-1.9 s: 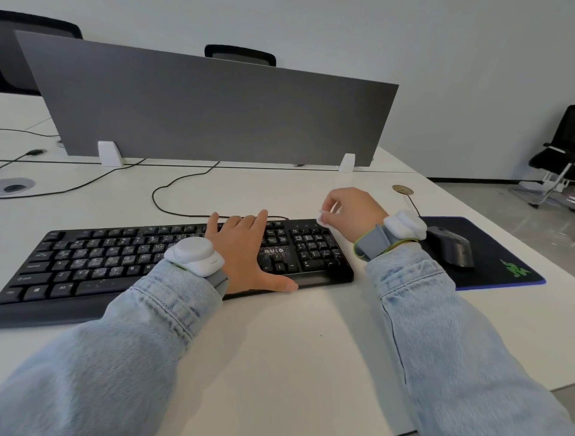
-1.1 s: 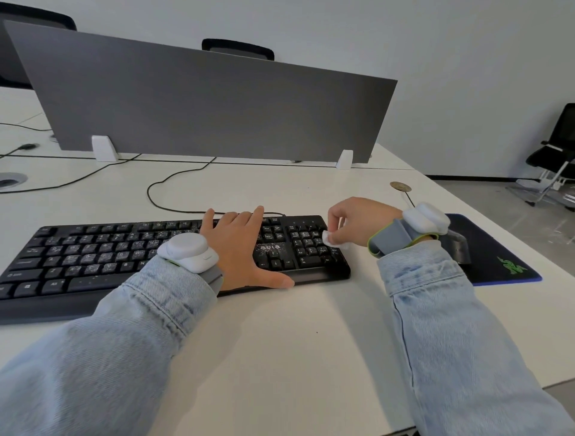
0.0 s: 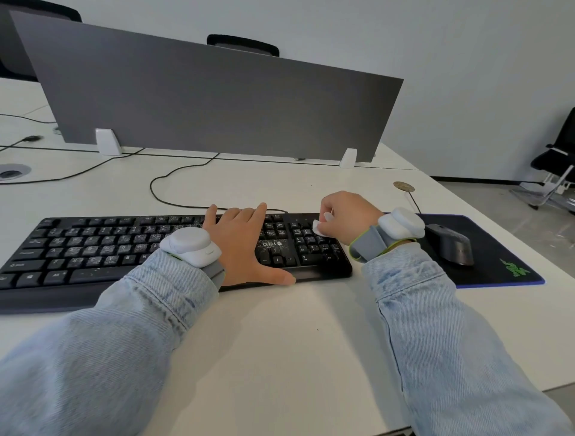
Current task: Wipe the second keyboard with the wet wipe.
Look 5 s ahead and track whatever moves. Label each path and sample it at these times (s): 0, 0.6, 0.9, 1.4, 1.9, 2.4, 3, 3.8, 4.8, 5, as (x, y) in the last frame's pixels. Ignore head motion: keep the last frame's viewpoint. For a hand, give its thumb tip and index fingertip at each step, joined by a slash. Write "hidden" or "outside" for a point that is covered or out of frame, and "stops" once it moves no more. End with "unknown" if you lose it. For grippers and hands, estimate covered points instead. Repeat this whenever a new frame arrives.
white wet wipe: (319, 227) (310, 227) (309, 228) (292, 229) (304, 222) (301, 236) (309, 237) (304, 234) (318, 232) (322, 246)
right hand: (318, 224)/(324, 225) (310, 222)/(315, 225) (310, 219)/(314, 224) (291, 222)/(299, 225) (304, 213)/(308, 218) (299, 232)/(307, 234) (307, 229)/(314, 233) (303, 227)/(313, 230) (316, 226)/(325, 229) (322, 240)/(331, 242)

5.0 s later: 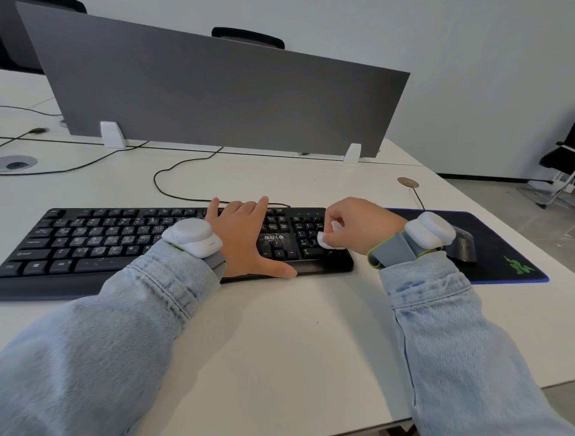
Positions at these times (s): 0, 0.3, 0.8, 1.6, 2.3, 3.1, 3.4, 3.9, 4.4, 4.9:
white wet wipe: (323, 240) (326, 240) (342, 247) (331, 248) (279, 197) (251, 203) (250, 214) (303, 214) (272, 209) (270, 208)
left hand: (295, 269)/(266, 195) (296, 270)/(267, 195) (296, 270)/(266, 196) (296, 270)/(266, 195) (230, 283)/(216, 189) stops
right hand: (324, 234)/(333, 236) (326, 232)/(335, 237) (341, 240)/(350, 243) (334, 241)/(339, 245) (275, 193)/(281, 197) (249, 195)/(252, 200) (249, 207)/(250, 213) (307, 202)/(309, 211) (270, 204)/(272, 206) (266, 203)/(271, 207)

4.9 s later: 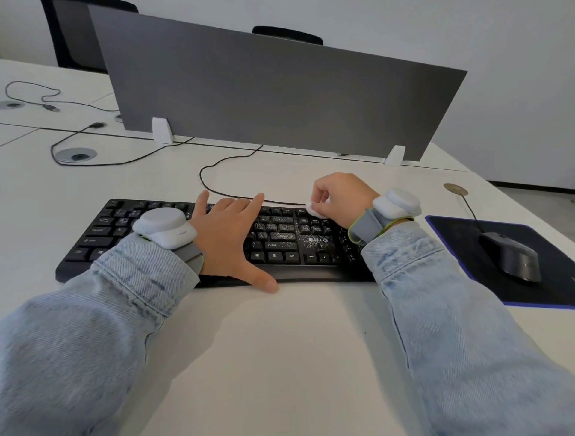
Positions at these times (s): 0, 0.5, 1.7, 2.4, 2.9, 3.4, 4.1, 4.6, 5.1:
white wet wipe: (314, 209) (296, 218) (298, 212) (306, 220) (302, 221) (300, 226) (306, 232) (303, 239) (312, 241)
right hand: (310, 204)/(314, 208) (295, 210)/(296, 216) (295, 207)/(295, 210) (305, 214)/(305, 216) (299, 210)/(301, 211) (298, 218)/(302, 220) (307, 228)/(306, 231) (300, 231)/(301, 234) (306, 232)/(311, 234)

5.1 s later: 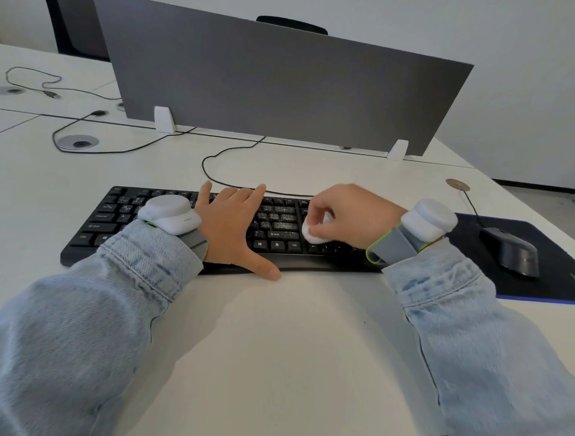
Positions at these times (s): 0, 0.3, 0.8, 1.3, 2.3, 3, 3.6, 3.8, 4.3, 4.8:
white wet wipe: (314, 232) (326, 230) (334, 219) (308, 246) (335, 258) (329, 195) (280, 195) (273, 198) (326, 207) (276, 195)
black keyboard: (238, 228) (238, 228) (238, 228) (238, 228) (238, 228) (272, 231) (264, 230) stops
left hand: (281, 274)/(264, 183) (281, 274)/(264, 183) (281, 273)/(264, 183) (281, 275)/(264, 184) (280, 274)/(265, 183) (313, 277)/(291, 183) (233, 278)/(229, 179) (234, 276)/(231, 176) (231, 275)/(230, 178) (249, 277)/(244, 175)
right hand: (308, 223)/(313, 225) (321, 221)/(325, 224) (329, 208)/(334, 212) (299, 239)/(305, 238) (326, 252)/(338, 250) (323, 188)/(331, 189) (272, 188)/(277, 190) (268, 193)/(272, 193) (327, 204)/(330, 203) (273, 191)/(277, 192)

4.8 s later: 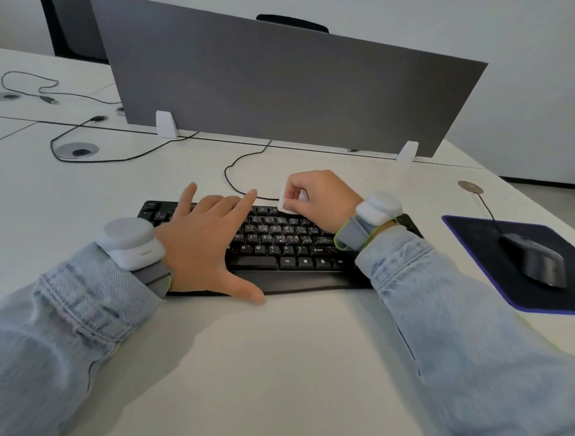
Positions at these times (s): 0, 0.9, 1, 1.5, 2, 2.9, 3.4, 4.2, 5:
white wet wipe: (287, 205) (341, 205) (328, 201) (331, 213) (325, 217) (326, 232) (323, 220) (325, 225) (344, 239)
right hand: (284, 200)/(288, 201) (338, 199)/(342, 198) (322, 195)/(327, 194) (330, 207)/(334, 208) (322, 212)/(328, 211) (319, 223)/(330, 226) (325, 206)/(333, 213) (315, 219)/(322, 219) (335, 228)/(346, 234)

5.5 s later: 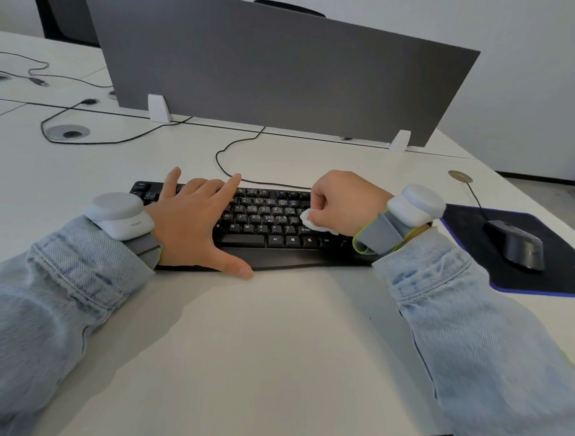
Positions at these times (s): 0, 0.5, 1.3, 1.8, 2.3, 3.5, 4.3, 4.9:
white wet wipe: (314, 222) (330, 230) (324, 241) (295, 227) (307, 184) (300, 200) (285, 202) (281, 198)
right hand: (309, 209)/(322, 216) (317, 220)/(333, 224) (315, 231)/(328, 234) (288, 219)/(301, 222) (299, 177)/(308, 180) (293, 194)/(303, 194) (279, 194)/(290, 198) (276, 184)/(284, 190)

